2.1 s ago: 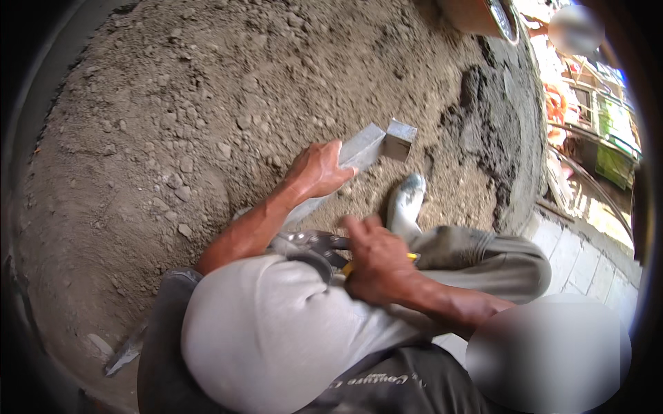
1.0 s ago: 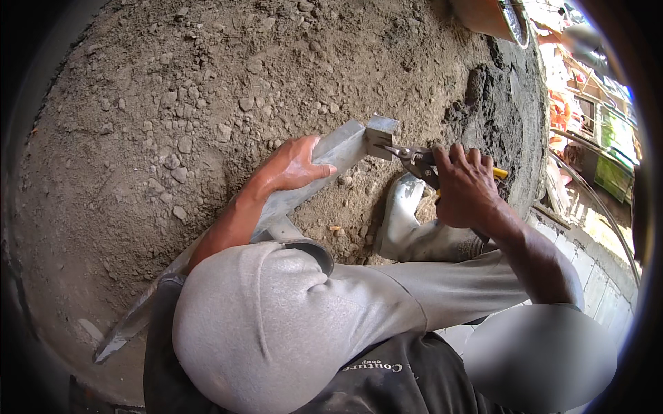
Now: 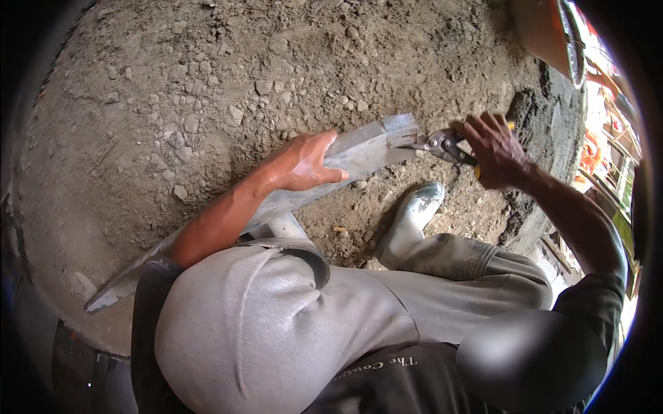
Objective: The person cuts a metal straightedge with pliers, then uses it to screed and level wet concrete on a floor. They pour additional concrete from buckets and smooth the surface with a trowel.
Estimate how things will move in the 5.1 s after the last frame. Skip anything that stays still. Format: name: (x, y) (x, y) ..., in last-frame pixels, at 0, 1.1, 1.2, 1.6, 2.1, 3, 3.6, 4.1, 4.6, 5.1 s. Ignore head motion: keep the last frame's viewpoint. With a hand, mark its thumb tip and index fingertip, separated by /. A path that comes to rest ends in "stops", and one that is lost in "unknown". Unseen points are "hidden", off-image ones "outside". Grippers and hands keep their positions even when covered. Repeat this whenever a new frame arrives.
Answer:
long metal channel straightedge: (264, 210) (351, 151) (350, 152) (344, 143) (363, 142) (359, 141) (370, 142) (364, 143) (362, 139) (360, 144)
yellow-handled cutting pliers: (456, 147) (455, 158) (455, 133) (454, 140) (405, 207) (432, 192) (460, 118) (421, 192) (441, 82) (448, 168)
small metal offcut: (401, 137) (420, 144) (417, 136) (412, 122) (423, 162) (424, 145) (419, 129) (421, 147) (404, 115) (421, 130)
left hand: (346, 179)/(334, 148) (354, 175)/(344, 148) (354, 178)/(345, 151) (349, 168)/(333, 142) (368, 168)/(347, 149) (360, 153)/(343, 151) (365, 155)/(346, 154) (362, 150)/(346, 149) stops
right hand: (477, 154)/(454, 128) (475, 160)/(461, 140) (471, 125)/(452, 115) (472, 146)/(460, 124) (398, 242)/(414, 213) (432, 208)/(438, 187) (470, 106)/(452, 99) (421, 211)/(429, 189) (461, 62)/(433, 65) (463, 190)/(455, 152)

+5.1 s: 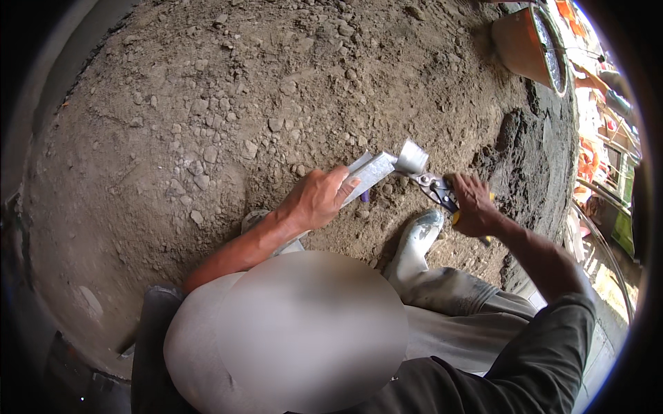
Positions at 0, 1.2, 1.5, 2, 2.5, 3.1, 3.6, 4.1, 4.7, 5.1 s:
long metal channel straightedge: (360, 178) (182, 313) (182, 313) (182, 313) (199, 288) (131, 350) outside hidden hidden hidden
yellow-handled cutting pliers: (443, 194) (382, 115) (392, 107) (327, 89) (125, 159) hidden hidden hidden hidden hidden
small metal offcut: (411, 158) (225, 185) (53, 181) hidden hidden hidden hidden hidden hidden hidden
left hand: (359, 180)/(346, 182) (203, 195)/(213, 186) (48, 247)/(55, 239) (186, 274)/(164, 289) (196, 278)/(206, 280) (120, 344)/(130, 334) (77, 400)/(84, 383) unknown
right hand: (459, 213)/(448, 178) (412, 150)/(375, 97) (416, 144)/(391, 88) (351, 109)/(318, 61) (151, 169)/(121, 133) unknown

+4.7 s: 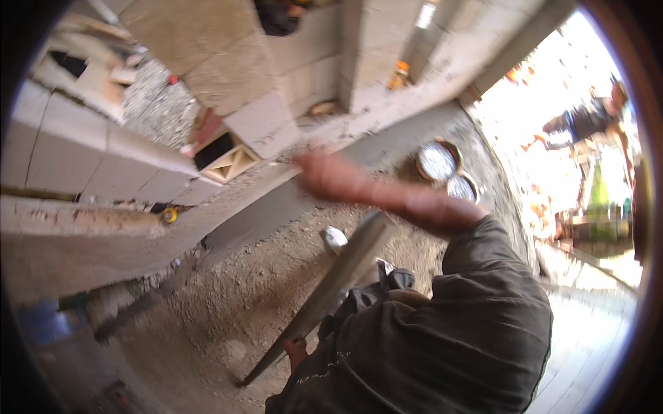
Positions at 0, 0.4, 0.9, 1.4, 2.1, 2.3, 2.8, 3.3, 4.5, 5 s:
long metal channel straightedge: (311, 314) (321, 326) (349, 360) (440, 355) (539, 316) (545, 312) (572, 289) (563, 250) (518, 226) (514, 218)
left hand: (303, 336)/(295, 335) (304, 340)/(299, 343) (292, 375)/(293, 357) (401, 336)/(406, 325) (542, 317)/(539, 319) (542, 310)/(541, 313) (564, 279)/(561, 283) (551, 240)/(548, 241) (501, 192)/(498, 188) (491, 180)/(492, 178)
right hand: (308, 175)/(298, 161) (332, 321)/(331, 308) (385, 354)/(387, 352) (558, 292)/(559, 295) (565, 341)/(570, 324) (575, 355)/(584, 336) (579, 354)/(592, 334) (564, 312)/(578, 297) (515, 244)/(525, 238) (515, 241)/(517, 243)

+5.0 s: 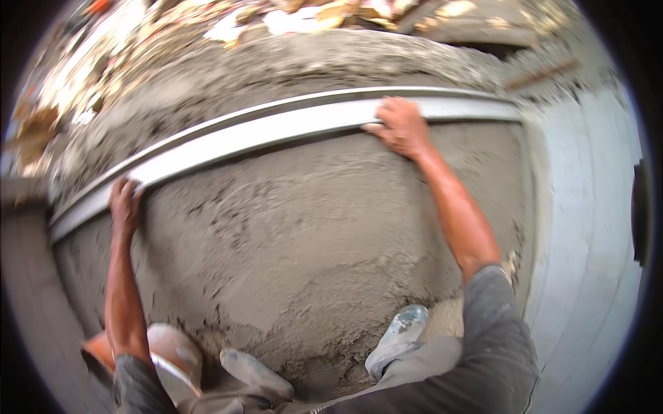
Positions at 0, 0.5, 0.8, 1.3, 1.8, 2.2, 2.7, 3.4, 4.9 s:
long metal channel straightedge: (269, 126) (196, 130) (221, 125) (206, 132) (201, 141) (255, 124) (265, 128) (249, 144) (226, 171)
left hand: (142, 189)/(139, 181) (152, 169)/(146, 167) (155, 166)/(150, 160) (158, 168)/(153, 164) (154, 177)/(151, 173) (145, 177)/(143, 172) (138, 180)/(139, 174) (145, 184)/(145, 176) (147, 205)/(147, 198)
right hand: (372, 130)/(387, 120) (390, 119)/(396, 110) (395, 114)/(396, 102) (402, 123)/(405, 108) (402, 122)/(404, 105) (376, 125)/(391, 118) (369, 135)/(387, 129) (386, 146)/(398, 141) (402, 156)/(406, 143)

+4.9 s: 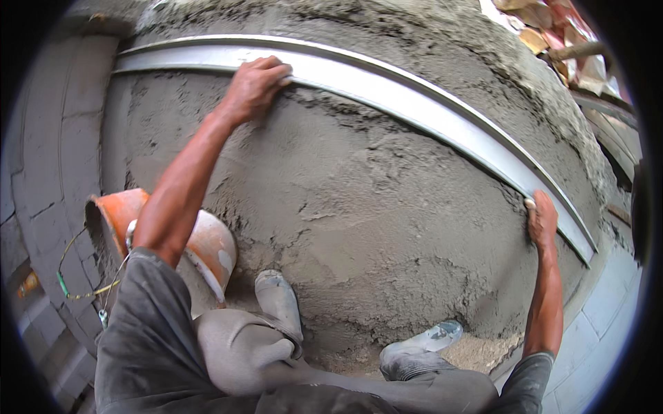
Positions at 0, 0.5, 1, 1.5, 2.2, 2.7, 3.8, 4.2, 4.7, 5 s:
long metal channel straightedge: (399, 103) (391, 93) (398, 108) (423, 133) (439, 154) (438, 152) (420, 158) (397, 152) (383, 150) (366, 161)
left hand: (286, 78)/(288, 72) (304, 82)/(306, 77) (281, 88)/(290, 78) (282, 97)/(290, 92) (275, 102)/(275, 98) (251, 59)/(249, 53) (238, 63)/(233, 63) (244, 73)/(237, 72) (260, 80)/(251, 77) (251, 90)/(240, 88)
right hand: (527, 201)/(534, 192) (532, 214)/(538, 204) (529, 215)/(536, 211) (518, 223)/(526, 222) (514, 223)/(519, 224) (528, 205)/(540, 207) (530, 216)/(538, 218) (530, 222)/(538, 225) (534, 229)/(541, 230) (528, 237)/(538, 236)

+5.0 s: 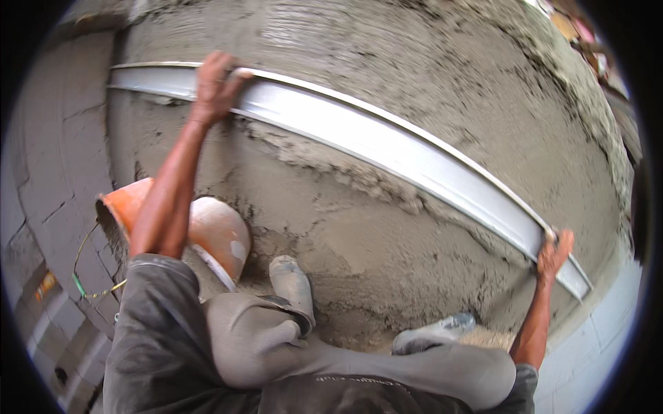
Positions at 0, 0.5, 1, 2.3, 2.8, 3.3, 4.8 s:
long metal channel straightedge: (383, 143) (382, 130) (373, 131) (374, 178) (398, 203) (399, 208) (418, 247)
left hand: (253, 69)/(242, 68) (279, 74)/(261, 67) (271, 78)/(255, 72) (243, 101)/(232, 94) (239, 109)/(231, 102) (244, 116)/(237, 108) (238, 145)/(233, 132)
right hand: (548, 233)/(558, 233) (551, 241)/(565, 236) (550, 242)/(564, 238) (531, 255)/(546, 254) (527, 258)/(538, 263) (526, 265)/(539, 266) (508, 283)/(524, 289)

